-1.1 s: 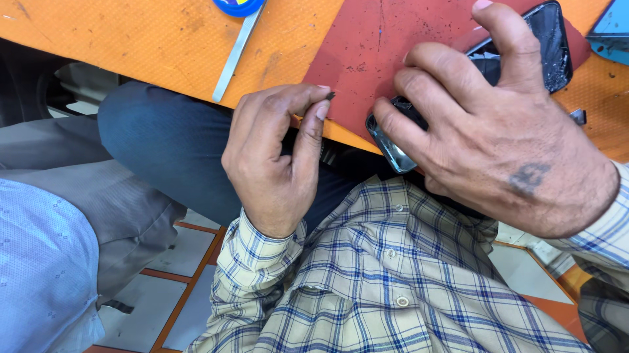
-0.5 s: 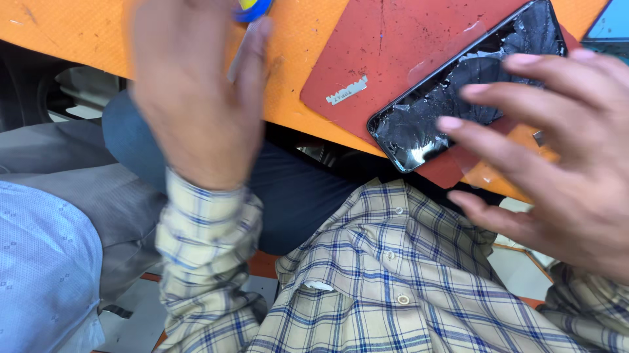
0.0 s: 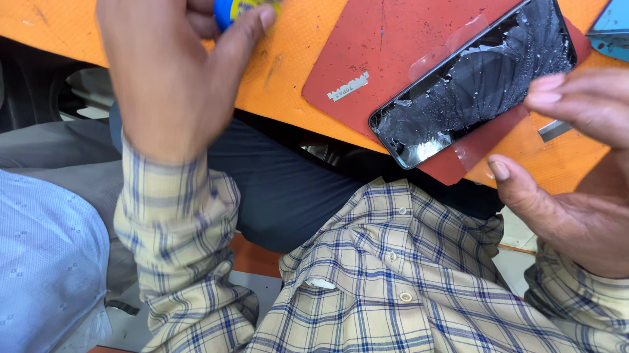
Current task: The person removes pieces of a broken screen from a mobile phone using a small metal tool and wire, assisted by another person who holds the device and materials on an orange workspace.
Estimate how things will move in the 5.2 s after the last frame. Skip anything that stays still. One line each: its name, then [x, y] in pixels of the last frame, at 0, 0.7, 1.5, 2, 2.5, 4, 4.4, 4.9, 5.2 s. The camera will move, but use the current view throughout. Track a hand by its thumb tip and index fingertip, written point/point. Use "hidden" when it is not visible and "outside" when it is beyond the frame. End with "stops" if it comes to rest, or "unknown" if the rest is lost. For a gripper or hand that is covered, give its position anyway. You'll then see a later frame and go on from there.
black phone with cracked screen: [472, 84] [472, 84] [472, 84] [439, 98] [474, 80] [461, 82] stops
blue wire spool with yellow label: [241, 10] [242, 110] [280, 76] [266, 67] hidden [250, 76] stops
left hand: [266, 31]/[232, 3] [281, 105]/[237, 63] [296, 98]/[273, 50] [283, 78]/[264, 36] [289, 67]/[307, 40] [349, 101]/[362, 85] [361, 101]/[375, 82] stops
right hand: [492, 164]/[536, 103] [553, 206]/[532, 207] [484, 130]/[498, 82] [420, 152]/[412, 69] [451, 160]/[441, 132] [459, 109]/[471, 89] [458, 108]/[485, 104] [459, 102]/[486, 104] [457, 100]/[485, 102]

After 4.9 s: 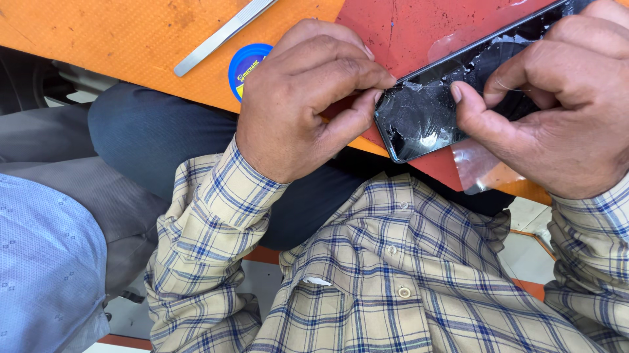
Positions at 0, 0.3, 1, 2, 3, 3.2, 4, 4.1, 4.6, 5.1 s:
black phone with cracked screen: [480, 78] [480, 78] [478, 81] [479, 82] [482, 85] [486, 83] [496, 79] [496, 79] [499, 86] [497, 86]
thin cutting wire: [425, 86] [425, 85] [423, 91] [425, 99] [424, 101] [426, 105] [412, 123] [410, 123] hidden hidden
right hand: [471, 95]/[501, 98] [469, 93]/[499, 95] [467, 105]/[500, 103] [468, 117]/[499, 117] [465, 116]/[500, 123] [468, 121]/[497, 128] [441, 156]/[469, 164] [438, 163]/[467, 169] [418, 171]/[446, 174] [412, 170]/[440, 175]

